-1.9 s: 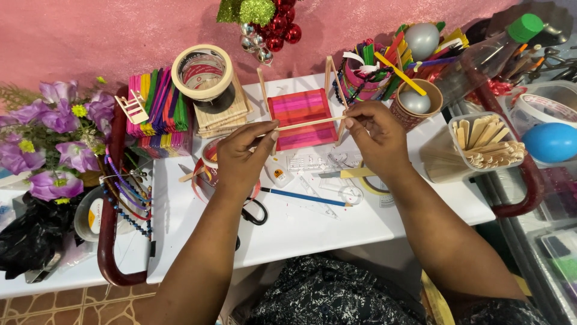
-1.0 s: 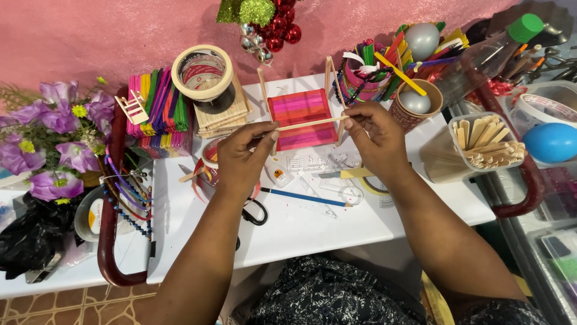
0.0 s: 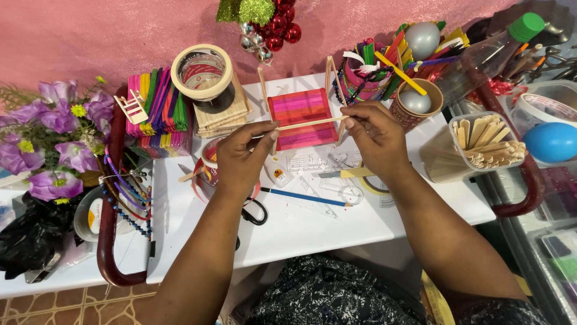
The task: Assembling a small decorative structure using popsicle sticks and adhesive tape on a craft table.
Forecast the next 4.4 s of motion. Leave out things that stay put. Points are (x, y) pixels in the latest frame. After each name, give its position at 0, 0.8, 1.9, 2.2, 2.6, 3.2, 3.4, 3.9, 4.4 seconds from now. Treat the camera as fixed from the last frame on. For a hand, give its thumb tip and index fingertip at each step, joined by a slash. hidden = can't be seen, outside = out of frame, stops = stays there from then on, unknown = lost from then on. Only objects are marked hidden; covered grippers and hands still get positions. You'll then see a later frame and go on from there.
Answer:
plain wooden popsicle stick: (310, 123) (308, 123) (308, 123) (308, 124) (309, 128) (325, 152) (332, 163) (345, 157) (356, 59)
thin white tape roll: (213, 152) (213, 152) (213, 152) (213, 152) (213, 152) (213, 152) (222, 151) (216, 132) outside
left hand: (275, 132)/(275, 126) (275, 133)/(274, 126) (273, 132)/(273, 126) (273, 132)/(274, 125) (274, 135)/(268, 122) (224, 154)/(223, 144) (230, 171)/(230, 161) (250, 173)/(243, 168) (262, 64)/(262, 78)
right hand: (349, 119)/(344, 110) (350, 118)/(343, 112) (349, 119)/(343, 112) (348, 119)/(342, 112) (349, 126)/(342, 121) (361, 134)/(357, 135) (364, 139)/(358, 137) (339, 147)/(336, 110) (336, 58)/(335, 42)

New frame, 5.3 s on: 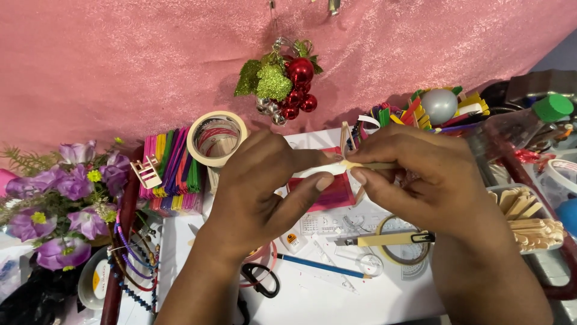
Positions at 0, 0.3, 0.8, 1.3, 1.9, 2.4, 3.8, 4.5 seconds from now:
plain wooden popsicle stick: (383, 165) (383, 168) (383, 169) (375, 171) (366, 172) (364, 174) (379, 169) (388, 140)
thin white tape roll: (316, 168) (325, 166) (325, 160) (316, 147) (316, 157) (322, 165) (306, 168) (328, 171)
left hand: (329, 179)/(329, 157) (332, 180)/(334, 158) (339, 186)/(333, 168) (336, 170)/(342, 163) (335, 170)/(333, 177) (334, 172)/(338, 170) (325, 167)/(326, 151) (341, 179)/(340, 144)
right hand: (357, 173)/(351, 157) (355, 178)/(350, 164) (353, 180)/(352, 175) (354, 179)/(354, 172) (349, 181)/(348, 177) (350, 179)/(349, 178) (369, 156)/(368, 148) (369, 150)/(366, 146)

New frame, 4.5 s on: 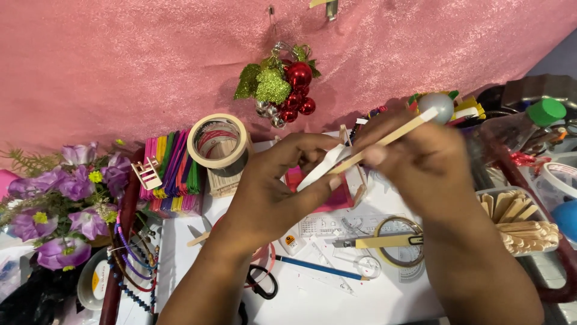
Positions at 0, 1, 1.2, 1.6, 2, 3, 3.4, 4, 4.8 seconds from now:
plain wooden popsicle stick: (384, 142) (362, 148) (364, 152) (371, 153) (409, 128) (418, 128) (420, 130) (416, 140) (383, 114)
thin white tape roll: (321, 167) (333, 159) (332, 144) (323, 135) (309, 130) (314, 151) (314, 151) (306, 146) (304, 145)
left hand: (338, 179)/(337, 145) (335, 178)/(338, 145) (334, 174)/(328, 128) (325, 156)/(327, 152) (316, 151)/(316, 149) (331, 159)/(321, 166) (331, 157)/(321, 165) (327, 152)/(316, 153) (326, 149)/(310, 136)
right hand: (366, 151)/(363, 147) (342, 159)/(345, 155) (342, 163)/(349, 160) (348, 165)/(347, 154) (382, 133)/(383, 119) (404, 128)/(390, 124) (406, 133)/(389, 128) (362, 156)/(358, 122) (339, 145)/(346, 131)

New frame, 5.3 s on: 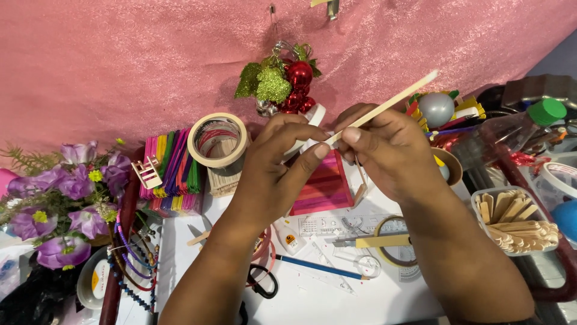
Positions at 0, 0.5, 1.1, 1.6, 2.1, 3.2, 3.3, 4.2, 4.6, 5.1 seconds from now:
plain wooden popsicle stick: (381, 108) (336, 139) hidden hidden (354, 144) (357, 245) (355, 253) (313, 225) (314, 221) (315, 220)
thin white tape roll: (305, 129) (297, 122) (296, 132) (302, 134) (245, 145) (223, 222) stops
yellow utility knife: (380, 240) (380, 240) (380, 240) (380, 240) (380, 240) (380, 240) (380, 240) (374, 229) (352, 228) (349, 224)
left hand: (323, 149)/(325, 138) (318, 147)/(319, 140) (323, 156)/(325, 151) (310, 152)/(317, 149) (246, 159)/(261, 134) (348, 257)/(348, 246) (352, 261)/(354, 254) (313, 222)/(325, 212) (314, 220)/(325, 202) (315, 220)/(325, 207)
right hand: (347, 133)/(341, 131) (337, 156)/(341, 142) (338, 149)/(335, 151) (327, 151)/(331, 160) (356, 152)/(359, 116) (352, 250)/(355, 246) (356, 255)/(359, 248) (371, 238)/(372, 225) (348, 229)/(331, 219) (344, 226)/(330, 195)

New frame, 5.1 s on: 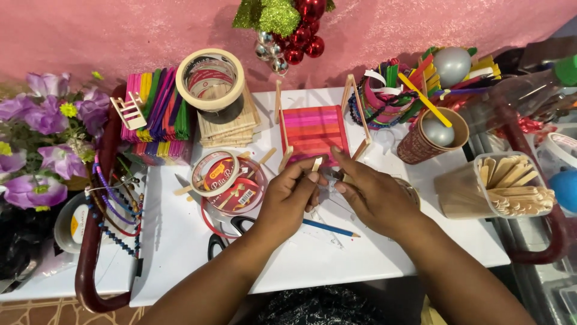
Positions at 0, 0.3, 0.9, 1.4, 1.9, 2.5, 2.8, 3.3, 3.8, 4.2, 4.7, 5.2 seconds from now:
plain wooden popsicle stick: (313, 176) (315, 177) (317, 180) (317, 181) (318, 182) (318, 186) (318, 190) (320, 193) stops
left hand: (313, 176)/(325, 163) (315, 175)/(329, 168) (319, 175)/(331, 166) (319, 179)/(326, 161) (321, 179)/(326, 160) (322, 180)/(325, 160) (321, 180)/(326, 159) (323, 181)/(326, 157) (326, 183)/(326, 156) stops
right hand: (344, 183)/(332, 150) (339, 183)/(332, 163) stops

